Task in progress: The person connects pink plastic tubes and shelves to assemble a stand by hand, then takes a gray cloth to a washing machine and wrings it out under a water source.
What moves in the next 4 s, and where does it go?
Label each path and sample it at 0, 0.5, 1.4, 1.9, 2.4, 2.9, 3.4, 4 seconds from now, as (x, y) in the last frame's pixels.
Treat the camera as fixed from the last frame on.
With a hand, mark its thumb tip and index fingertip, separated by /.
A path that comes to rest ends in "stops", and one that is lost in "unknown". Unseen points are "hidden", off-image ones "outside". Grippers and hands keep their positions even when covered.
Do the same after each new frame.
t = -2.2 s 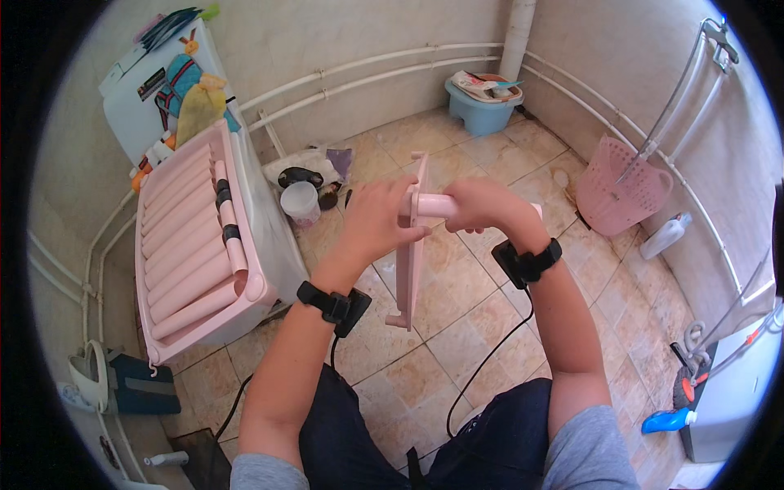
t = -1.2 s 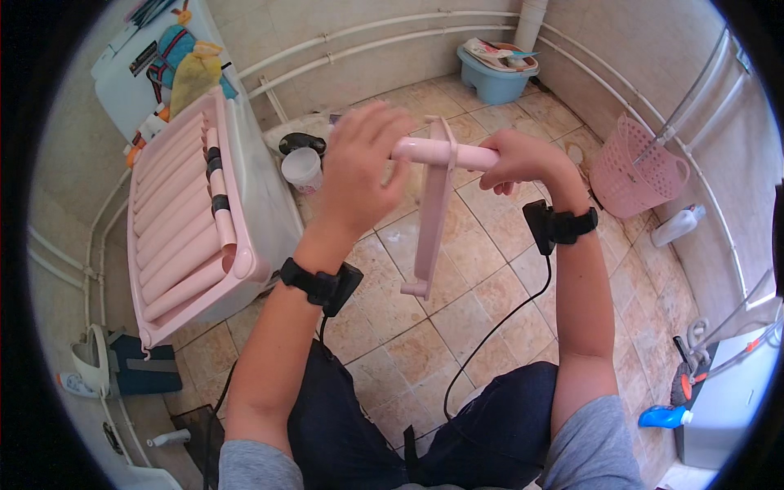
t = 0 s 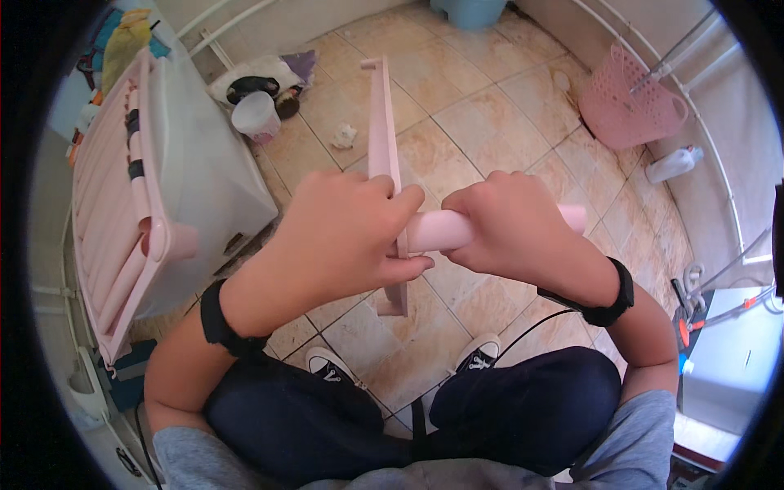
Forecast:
pink plastic corner shelf: (385, 171) (391, 180) (391, 167) (394, 204) (394, 210) (396, 211) (391, 212) (398, 168)
long pink tube: (459, 229) (437, 246) (428, 261) (431, 305) (434, 306) (431, 299) (434, 303) (431, 255)
short pink tube with black cap: hidden (323, 232) hidden hidden hidden hidden hidden (292, 180)
left hand: (403, 263)/(400, 209) (304, 110)/(337, 85) (395, 271)/(408, 236) (401, 327)/(397, 290) (400, 318)/(399, 291) (391, 301)/(397, 279) (387, 310)/(403, 282) (369, 231)/(396, 202)
right hand: (458, 236)/(459, 221) (440, 252)/(442, 243) (434, 272)/(438, 256) (439, 316)/(435, 301) (430, 322)/(440, 302) (428, 312)/(443, 302) (437, 314)/(442, 299) (431, 283)/(425, 282)

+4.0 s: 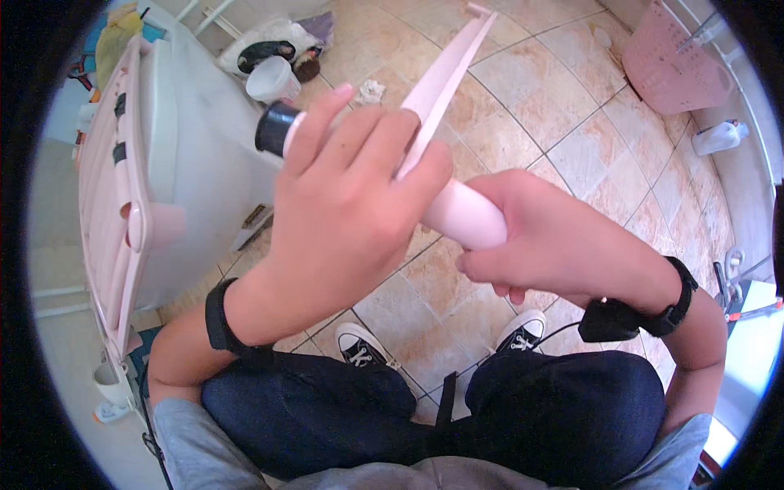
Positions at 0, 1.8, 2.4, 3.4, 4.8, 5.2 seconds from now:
pink plastic corner shelf: (429, 104) (499, 134) (506, 192) (514, 187) (498, 213) (503, 188)
long pink tube: (478, 220) (596, 249) (597, 329) (605, 302) (579, 348) (586, 324)
short pink tube with black cap: (287, 130) hidden (303, 222) hidden hidden hidden
left hand: (395, 191)/(429, 150) (460, 278)/(509, 167) (472, 338)/(529, 252) (478, 331)/(546, 252) (461, 337)/(515, 259) (460, 316)/(518, 238)
right hand: (479, 259)/(470, 257) (666, 284)/(671, 248) (635, 344)/(647, 317) (643, 357)/(650, 318) (649, 366)/(665, 336) (647, 351)/(663, 325)

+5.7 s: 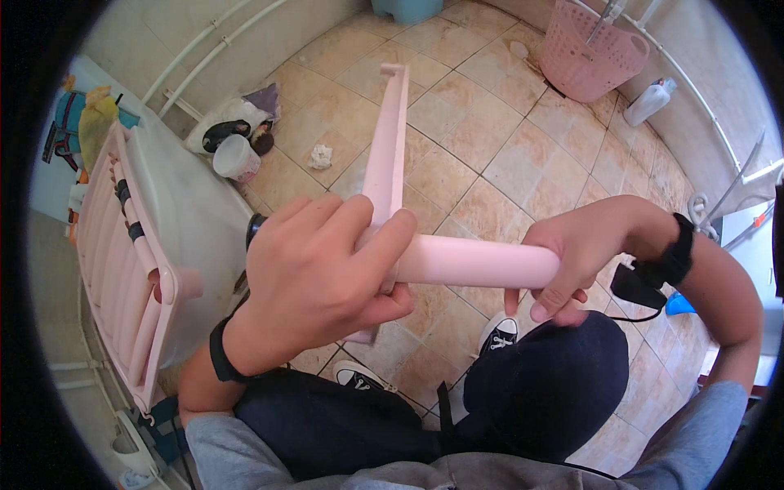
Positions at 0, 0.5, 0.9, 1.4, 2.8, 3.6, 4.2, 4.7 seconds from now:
pink plastic corner shelf: (385, 178) (400, 144) (389, 153) (393, 160) (551, 146) (377, 107) (313, 152) (314, 142)
long pink tube: (478, 263) (462, 242) (440, 238) (432, 259) (622, 186) (473, 107) (413, 139) (410, 133)
short pink tube with black cap: (260, 230) (309, 223) (316, 231) (323, 237) hidden hidden (121, 324) (135, 337)
left hand: (376, 276)/(400, 219) (394, 250)/(412, 198) (384, 239)/(394, 193) (381, 256)/(393, 218) (371, 324)/(380, 285) unknown
right hand: (533, 312)/(524, 299) (491, 275)/(507, 256) (465, 255)/(470, 243) (462, 265)/(464, 261) (630, 244)/(638, 219) (495, 168)/(506, 150) (440, 208)/(455, 187) (436, 203)/(454, 187)

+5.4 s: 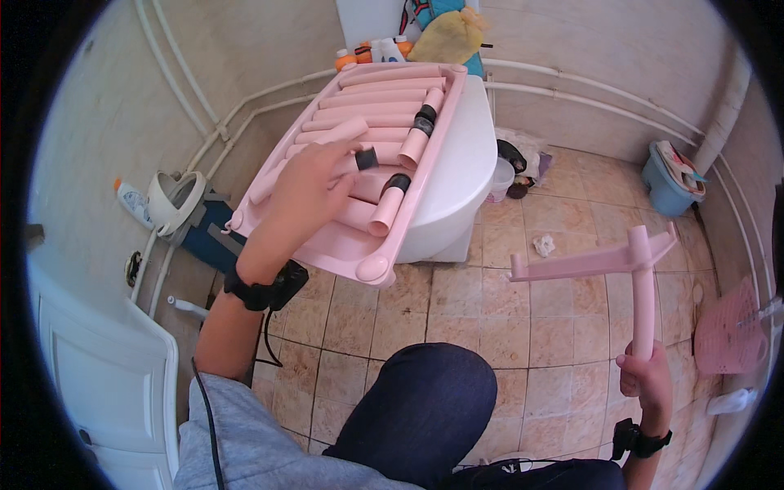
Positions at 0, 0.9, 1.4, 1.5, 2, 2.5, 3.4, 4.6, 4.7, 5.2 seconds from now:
short pink tube with black cap: (354, 162) (359, 205) (375, 233) (376, 229) (376, 223) stops
long pink tube: (306, 153) (306, 153) (306, 153) (306, 153) (306, 153) (317, 155) (322, 214) (313, 214) stops
left hand: (354, 174)/(358, 139) (375, 222)/(367, 183) (384, 256)/(379, 211) (384, 257)/(378, 215) (362, 246)/(369, 205) (293, 171)/(311, 132) (283, 217)/(309, 194) (399, 74)/(402, 63) (407, 84)/(411, 70) (432, 81)/(454, 73)

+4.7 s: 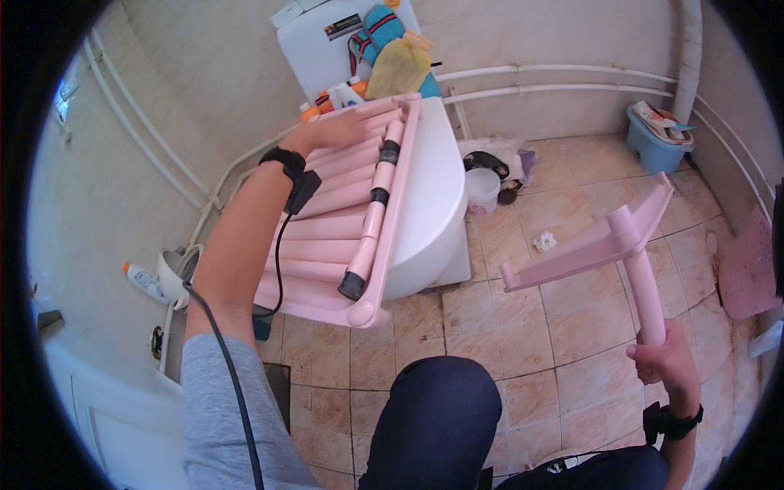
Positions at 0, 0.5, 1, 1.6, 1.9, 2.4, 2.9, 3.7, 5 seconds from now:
pink plastic corner shelf: (590, 245) (589, 244) (588, 241) (613, 234) (639, 266) (624, 301) (595, 319) (622, 292) (624, 321)
long pink tube: (644, 294) (644, 290) (646, 286) (631, 302) (647, 356) (622, 380) (610, 421) (643, 368) (651, 392)
left hand: (368, 125)/(370, 110) (388, 117)/(408, 103) (319, 220)/(332, 185) (475, 410)/(501, 349) (614, 345)/(644, 292) (584, 361)/(613, 327) (560, 397)/(596, 354) (592, 372)/(618, 346) (603, 383)/(630, 342)
right hand: (630, 349)/(647, 343) (630, 347)/(647, 340) (632, 347)/(649, 339) (637, 355)/(644, 346) (659, 393)/(666, 380) (634, 416)/(635, 409) (632, 431)/(632, 421) (668, 381)/(669, 358) (679, 398)/(687, 382)

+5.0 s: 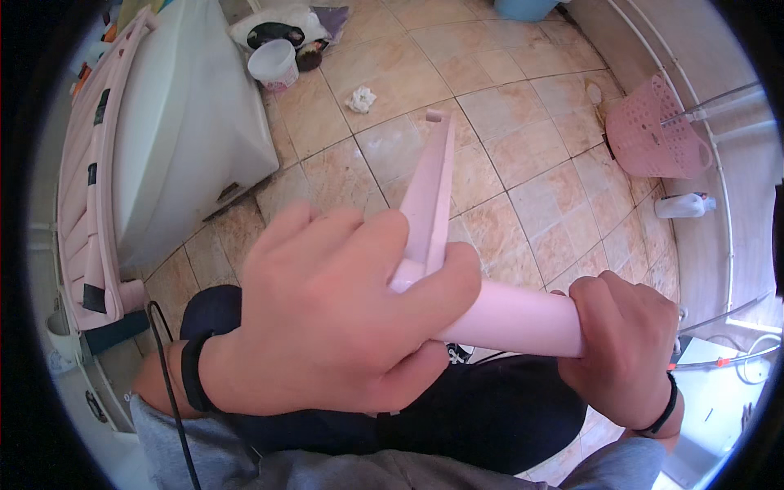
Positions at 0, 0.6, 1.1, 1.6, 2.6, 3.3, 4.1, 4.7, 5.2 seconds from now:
pink plastic corner shelf: (429, 214) (469, 251) (420, 266) (435, 235) (397, 373) (356, 384) (424, 258) (460, 257) (528, 300)
long pink tube: (514, 320) (539, 353) (514, 369) (527, 335) (463, 229) (462, 238) (521, 290) (568, 317) (504, 403)
left hand: (404, 336)/(436, 265) (450, 369)/(486, 306) (417, 385)/(430, 312) (422, 360)/(449, 291) (392, 269)/(386, 206) (384, 251)/(408, 203) (428, 273)/(418, 197) (453, 241)/(453, 208) (441, 350)/(438, 281)
right hand: (568, 326)/(579, 312) (579, 361)/(596, 344) (553, 367)/(562, 338) (581, 330)/(584, 301) (484, 212)/(493, 215) (464, 266)/(507, 225) (529, 360)/(509, 315) (544, 367)/(538, 349) (475, 446)/(481, 430)

